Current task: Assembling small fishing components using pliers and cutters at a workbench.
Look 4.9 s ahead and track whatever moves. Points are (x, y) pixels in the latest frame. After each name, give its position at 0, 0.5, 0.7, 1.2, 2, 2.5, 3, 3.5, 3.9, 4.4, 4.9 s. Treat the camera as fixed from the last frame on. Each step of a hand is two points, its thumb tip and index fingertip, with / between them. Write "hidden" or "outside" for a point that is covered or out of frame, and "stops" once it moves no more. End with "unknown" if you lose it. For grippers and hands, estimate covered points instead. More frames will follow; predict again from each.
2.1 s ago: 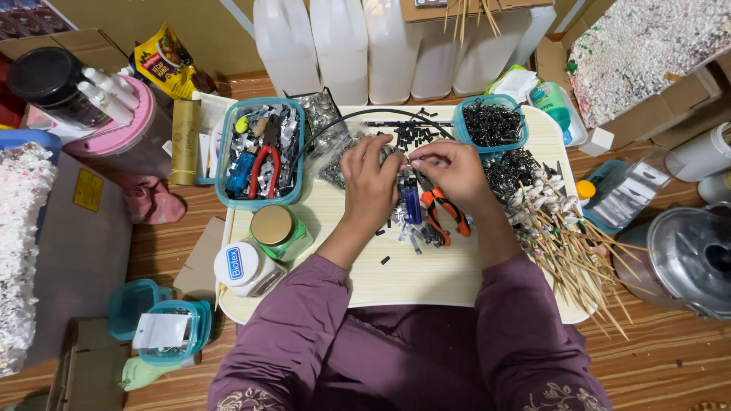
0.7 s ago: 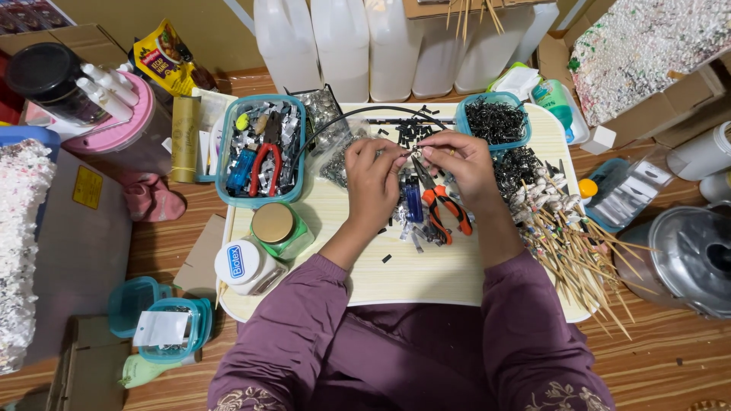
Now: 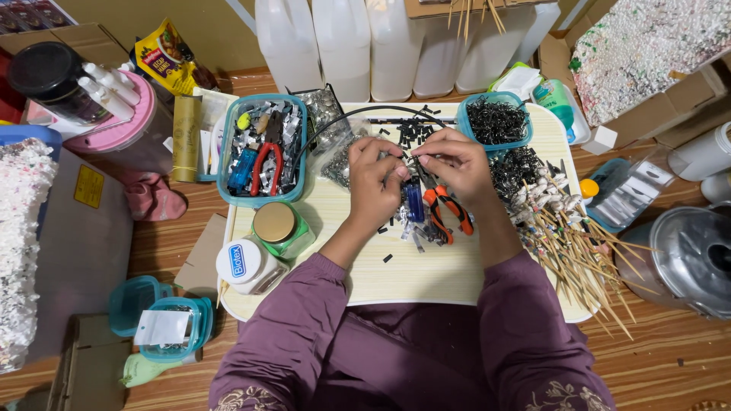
left hand: (406, 166)/(403, 177) (404, 165)/(401, 177) (405, 165)/(402, 178) (404, 164)/(402, 176) (403, 170)/(400, 183) (405, 170)/(401, 184) (409, 173)/(397, 177) (407, 169)/(397, 172) (411, 164)/(405, 162) (414, 164)/(408, 161) (415, 164)/(416, 156)
right hand: (422, 159)/(417, 150) (421, 158)/(415, 151) (418, 161)/(411, 155) (419, 159)/(414, 151) (417, 155)/(410, 158) (419, 156)/(408, 162) (439, 143)/(435, 138) (435, 143)/(434, 137) (434, 140)/(429, 146) (418, 152)/(419, 147) (419, 157)/(421, 160)

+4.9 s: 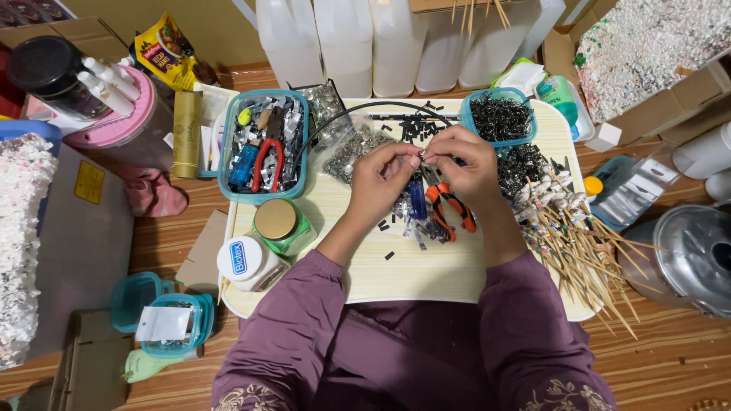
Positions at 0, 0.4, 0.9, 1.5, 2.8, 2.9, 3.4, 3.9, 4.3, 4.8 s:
small black fishing component: (420, 155) (422, 158) (431, 165) (438, 175) (425, 155) (425, 155) (422, 154) (419, 153) stops
small silver foil strip: hidden hidden hidden hidden (431, 164) (430, 164) (421, 167) stops
left hand: (417, 160)/(418, 152) (416, 160)/(415, 155) (425, 161)/(425, 160) (434, 174)/(433, 171) (418, 158)/(420, 152) (417, 157)/(419, 151) (415, 158)/(415, 151) (409, 152)/(411, 148) stops
right hand: (421, 153)/(423, 157) (445, 140)/(447, 137) (465, 163)/(461, 165) (458, 173)/(452, 175) (439, 160)/(433, 155) (437, 162)/(430, 157) (428, 166)/(422, 158) (425, 163)/(422, 149) (424, 163)/(423, 153) (421, 165)/(420, 155)

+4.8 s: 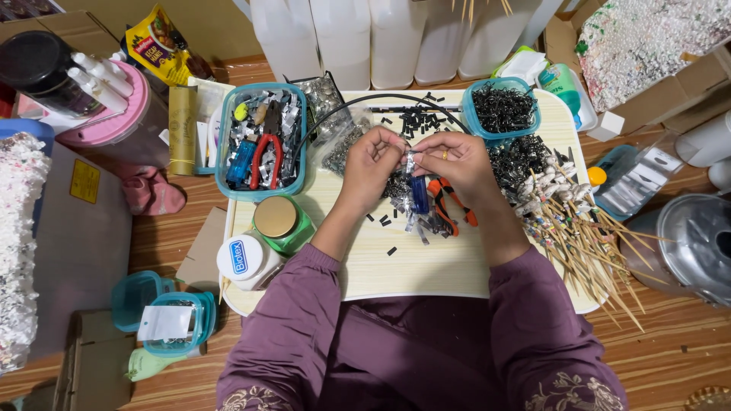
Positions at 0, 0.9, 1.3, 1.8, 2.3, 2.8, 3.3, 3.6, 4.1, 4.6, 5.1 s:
left hand: (401, 146)/(401, 144) (408, 157)/(407, 155) (400, 149)/(401, 145) (406, 153)/(405, 149) (408, 155)/(407, 152) (408, 157)/(407, 154) (410, 157)/(409, 154) (409, 157)/(409, 154) (411, 159)/(409, 155) (409, 159)/(408, 155) (402, 156)/(402, 152)
right hand: (415, 158)/(414, 148) (422, 163)/(413, 162) (414, 159)/(409, 156) (417, 160)/(412, 163) (424, 162)/(417, 166) (424, 165)/(413, 168) (425, 163)/(417, 164) (427, 166)/(418, 167) (424, 166)/(417, 165) (419, 163)/(417, 162) (421, 165)/(416, 169)

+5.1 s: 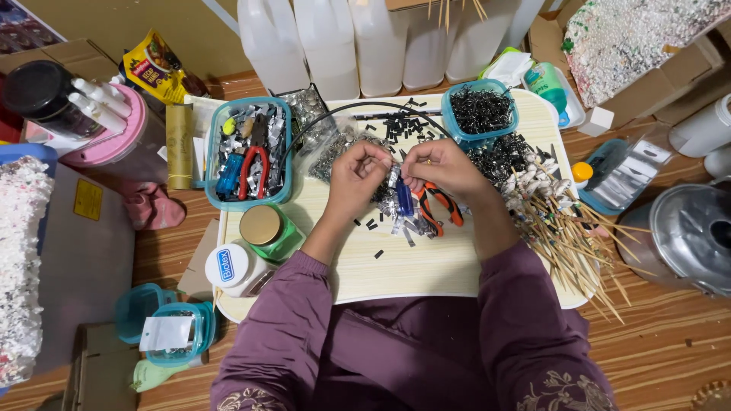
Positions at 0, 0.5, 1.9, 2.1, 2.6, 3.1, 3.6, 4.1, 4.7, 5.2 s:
small black fishing component: (396, 162) (394, 159) (410, 156) stops
small white glue bottle: hidden hidden (380, 146) (385, 157) (389, 164) stops
left hand: (388, 161)/(387, 157) (386, 156)/(385, 151) (386, 152)/(382, 141) (395, 161)/(385, 152) (397, 170)/(386, 161) stops
right hand: (407, 169)/(403, 173) (406, 165)/(402, 170) (417, 149)/(413, 152) stops

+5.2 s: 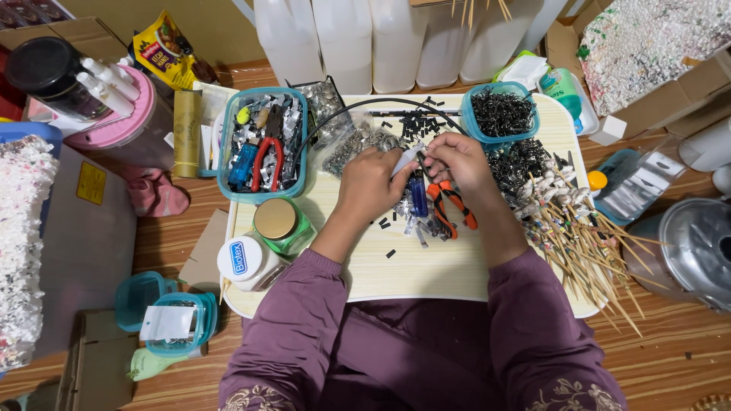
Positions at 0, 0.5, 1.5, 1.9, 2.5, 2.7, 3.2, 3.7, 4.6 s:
small black fishing component: (423, 152) (422, 152) (423, 151) (425, 151) (430, 145) (430, 146) (437, 147) (423, 159) (407, 152)
small white glue bottle: (404, 160) (404, 160) (405, 158) (391, 142) (396, 157) (396, 157) (394, 160) hidden hidden
left hand: (413, 169)/(401, 155) (414, 167)/(401, 152) (412, 169)/(401, 155) (398, 142)/(389, 133) (400, 166)/(396, 153) (402, 166)/(395, 151) (379, 159)/(389, 124) (414, 156)/(412, 149) (399, 148)/(399, 152)
right hand: (429, 150)/(427, 149) (430, 150)/(426, 149) (431, 150)/(426, 149) (434, 150)/(428, 151) (439, 144)/(432, 147) (439, 143)/(433, 146) (446, 143)/(440, 150) (434, 161)/(427, 167) (431, 152)/(426, 147)

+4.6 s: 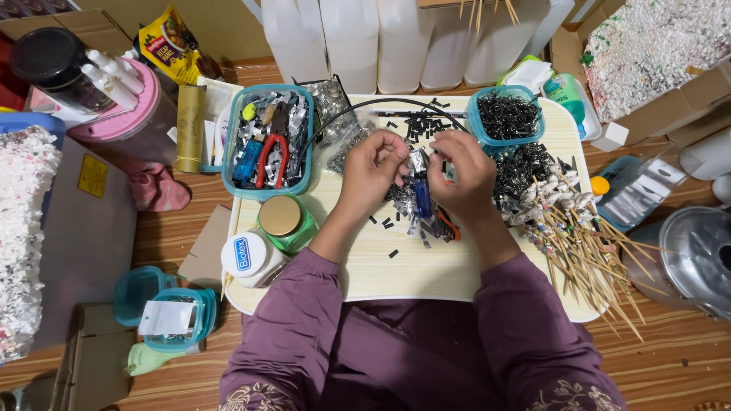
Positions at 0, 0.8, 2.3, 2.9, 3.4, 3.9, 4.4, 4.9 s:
right hand: (437, 151)/(432, 146) (420, 159)/(417, 160) (437, 145)/(430, 132) (417, 161)/(412, 152) (409, 159)/(412, 153) (424, 156)/(418, 162) (410, 157)/(408, 154) (416, 156)/(413, 154)

